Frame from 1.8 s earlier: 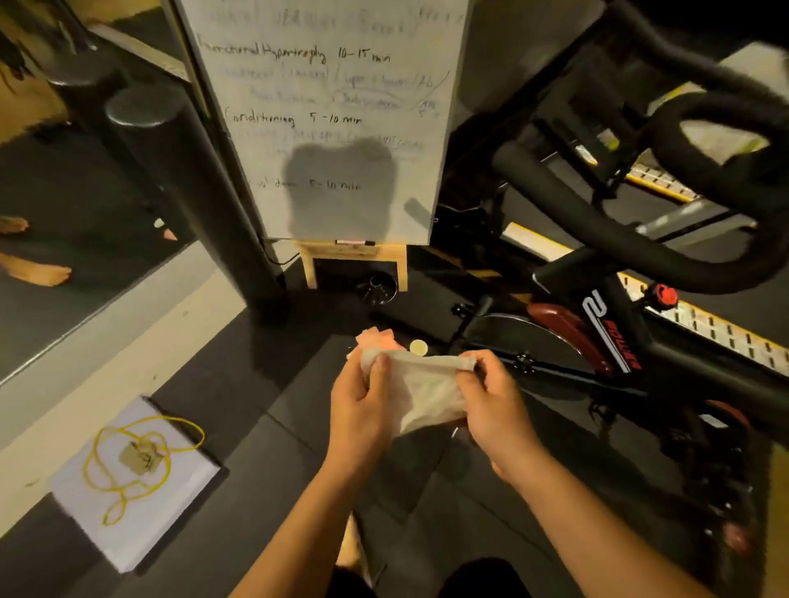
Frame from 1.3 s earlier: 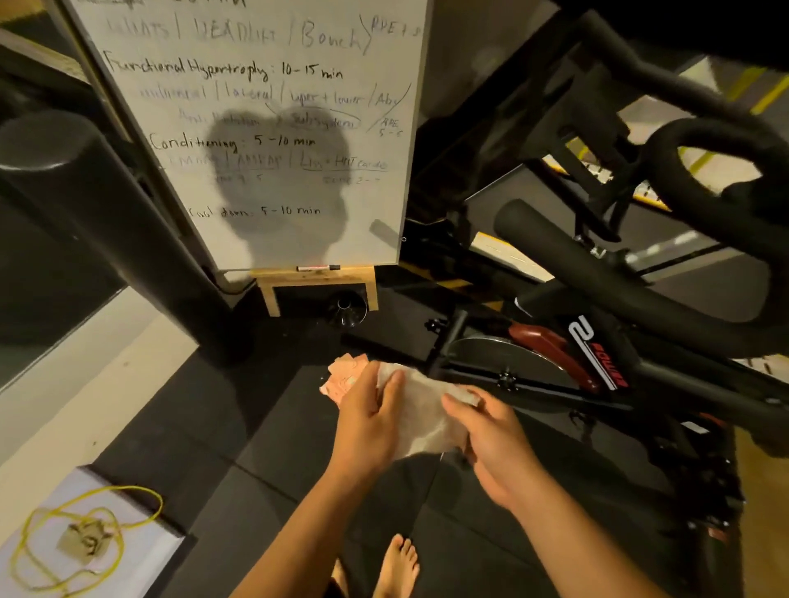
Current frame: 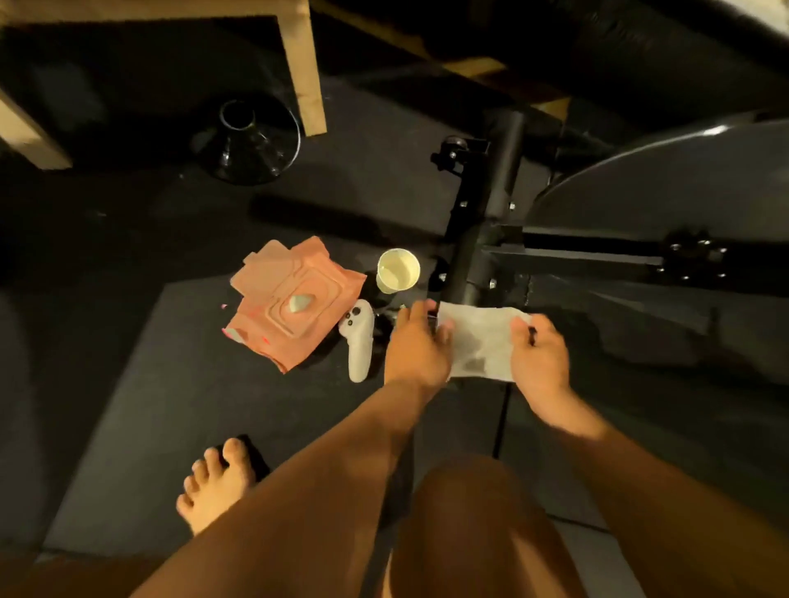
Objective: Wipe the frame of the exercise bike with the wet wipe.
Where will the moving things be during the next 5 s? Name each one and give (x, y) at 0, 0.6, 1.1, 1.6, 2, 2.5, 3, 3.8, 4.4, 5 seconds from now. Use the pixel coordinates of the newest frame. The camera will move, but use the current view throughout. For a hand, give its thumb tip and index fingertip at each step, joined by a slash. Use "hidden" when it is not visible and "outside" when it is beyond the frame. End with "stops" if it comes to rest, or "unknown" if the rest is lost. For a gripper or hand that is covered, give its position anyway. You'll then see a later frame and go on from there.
white wet wipe: (481, 342) (458, 324) (461, 301) (461, 301) (450, 316) (449, 336) (459, 305) (465, 301) (448, 349) (462, 294)
left hand: (447, 321)/(441, 312) (446, 354)/(447, 320) (417, 346)/(429, 315) (428, 359)/(421, 331) (427, 360)/(425, 334) (425, 385)/(412, 349) (428, 369)/(419, 336) (418, 362)/(411, 331) (436, 352)/(428, 316) (414, 366)/(420, 318)
right hand: (519, 321)/(517, 328) (447, 321)/(468, 309) (439, 333)/(435, 295) (437, 336)/(434, 300) (427, 357)/(419, 333) (426, 377)/(432, 325) (432, 323)/(440, 278) (455, 317)/(447, 286) (430, 385)/(421, 349) (458, 316)/(450, 290)

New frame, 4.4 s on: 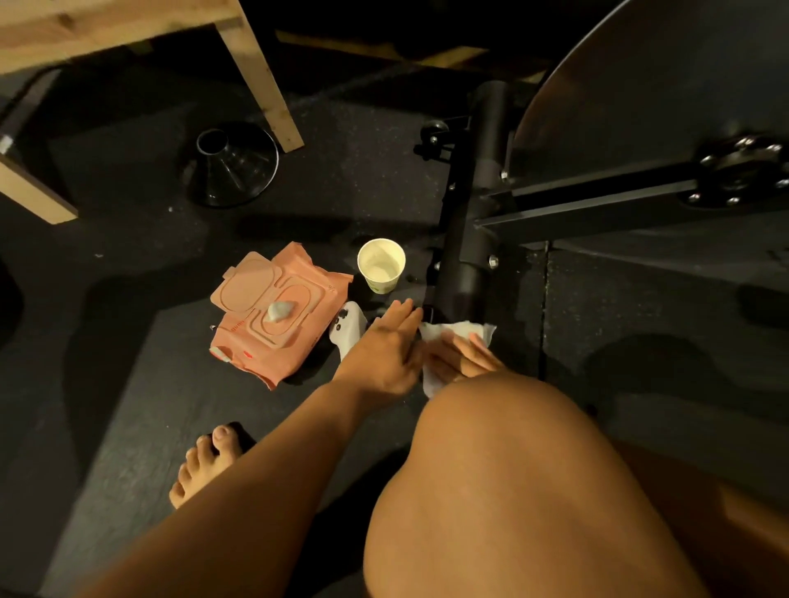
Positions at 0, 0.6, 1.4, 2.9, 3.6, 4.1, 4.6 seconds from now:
white wet wipe: (454, 345) (456, 277) (455, 247) (488, 113) (482, 98) (466, 174) (487, 311)
left hand: (427, 343)/(418, 306) (412, 367)/(412, 312) (468, 379)/(439, 305) (477, 352)/(443, 285) (436, 311)/(445, 307) (473, 350)/(436, 280) (449, 356)/(445, 306)
right hand: (434, 388)/(425, 351) (454, 302)/(444, 276) (446, 272)/(444, 239) (457, 135)/(497, 99) (457, 111)/(474, 93) (450, 208)/(461, 167) (470, 313)/(465, 305)

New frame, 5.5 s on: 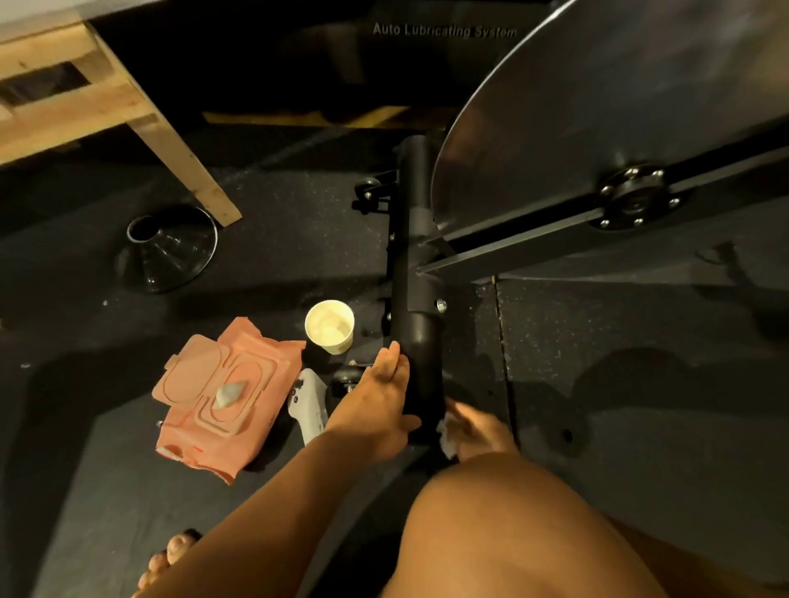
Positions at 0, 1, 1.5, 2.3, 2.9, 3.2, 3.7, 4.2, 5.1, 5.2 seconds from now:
white wet wipe: (449, 435) (516, 254) (480, 277) outside (675, 148) (499, 196) (473, 194) (484, 253) (435, 343) (433, 349)
left hand: (414, 416)/(405, 346) (439, 389)/(411, 312) (435, 344)/(407, 304) (454, 383)/(405, 311) (453, 378)/(408, 308) (446, 382)/(406, 310) (448, 382)/(410, 306) (466, 279)/(475, 262) (428, 333)/(417, 340) (425, 341)/(412, 337)
right hand: (450, 415)/(426, 400) (555, 258)/(540, 253) (477, 264)/(491, 277) outside (715, 153)/(694, 149) (536, 199)/(519, 197) (494, 191)/(502, 204) (478, 265)/(465, 248) (439, 309)/(435, 309) (428, 335)/(430, 323)

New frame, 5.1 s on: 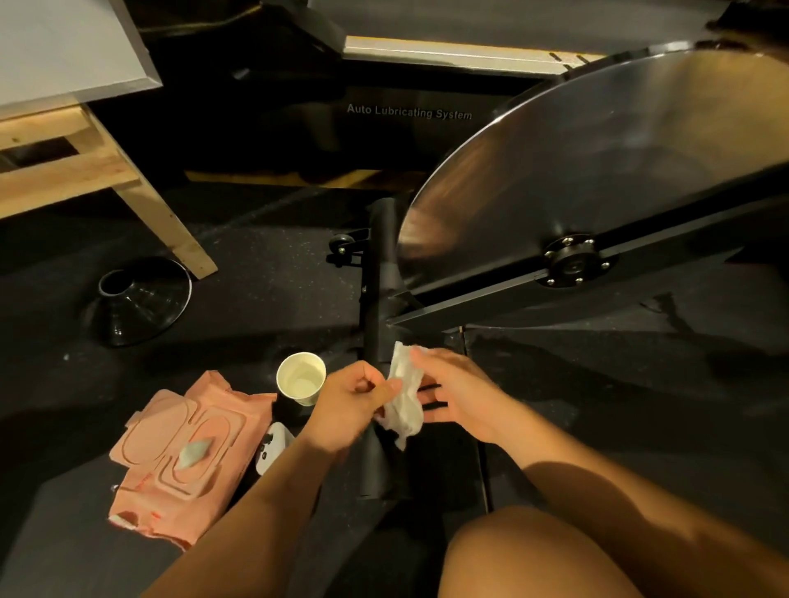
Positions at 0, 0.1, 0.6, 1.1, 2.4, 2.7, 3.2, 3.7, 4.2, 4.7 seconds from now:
white wet wipe: (403, 395) (401, 400) (405, 432) (382, 430) (378, 455) (365, 389) (363, 379) (395, 453) hidden hidden
left hand: (397, 385)/(386, 392) (393, 393)/(381, 390) (391, 417)/(390, 402) (346, 418)/(347, 419) (340, 443)/(342, 427) (304, 450)/(308, 424) (313, 453)/(319, 424) (307, 420)/(313, 442) unknown
right hand: (406, 362)/(403, 361) (396, 387)/(399, 374) (382, 421)/(378, 382) (403, 416)/(413, 386) (386, 484)/(379, 470) (352, 434)/(357, 413) (345, 435)/(339, 410) (394, 434)/(373, 417) unknown

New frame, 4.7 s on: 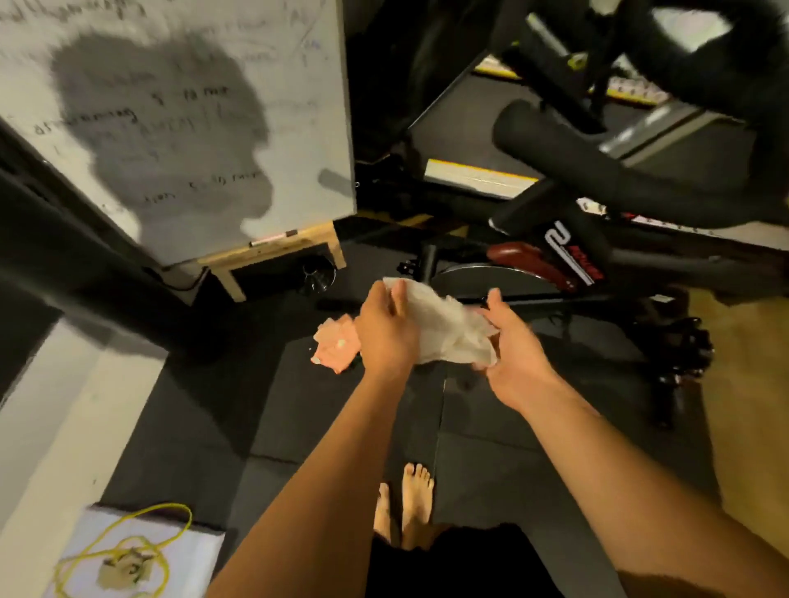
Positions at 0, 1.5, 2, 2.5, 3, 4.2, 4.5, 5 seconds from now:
white wet wipe: (444, 327) outside outside outside outside outside outside outside
left hand: (397, 280)/(407, 297) outside outside outside outside outside outside outside
right hand: (484, 293)/(465, 315) outside outside outside outside outside outside outside

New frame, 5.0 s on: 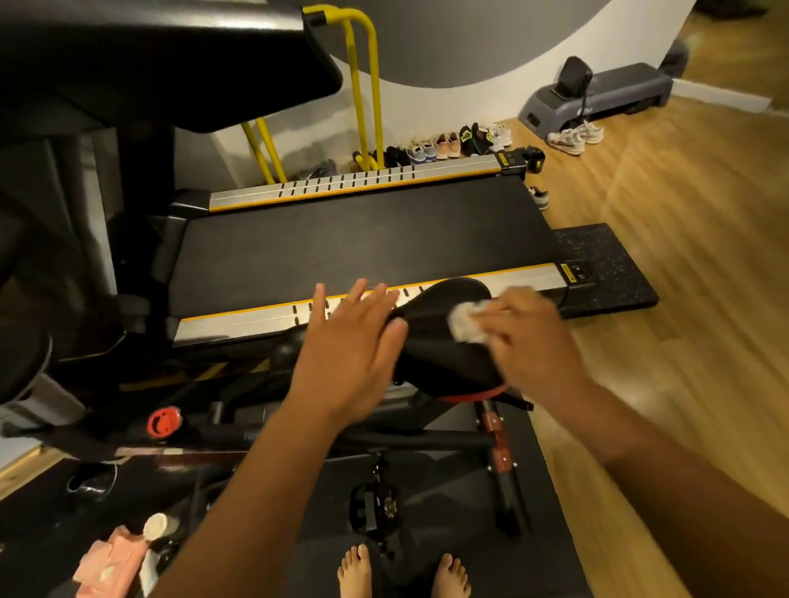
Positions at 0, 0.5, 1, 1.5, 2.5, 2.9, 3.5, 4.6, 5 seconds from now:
white wet wipe: (469, 322) (497, 318) (439, 350) (418, 300) (452, 323) (429, 340) (430, 339) (380, 305) (494, 308)
left hand: (395, 319)/(395, 294) (398, 348)/(378, 306) (393, 351)/(360, 308) (315, 311)/(323, 293) (345, 345)/(336, 305) (349, 346)/(337, 304) (371, 337)/(358, 279) (363, 300)/(352, 253) (368, 302)/(364, 258)
right hand: (493, 337)/(478, 332) (521, 337)/(506, 318) (429, 367)/(425, 338) (394, 301)/(400, 322) (453, 348)/(451, 325) (435, 358)/(430, 331) (429, 367)/(430, 333) (391, 286)/(395, 314) (498, 328)/(483, 359)

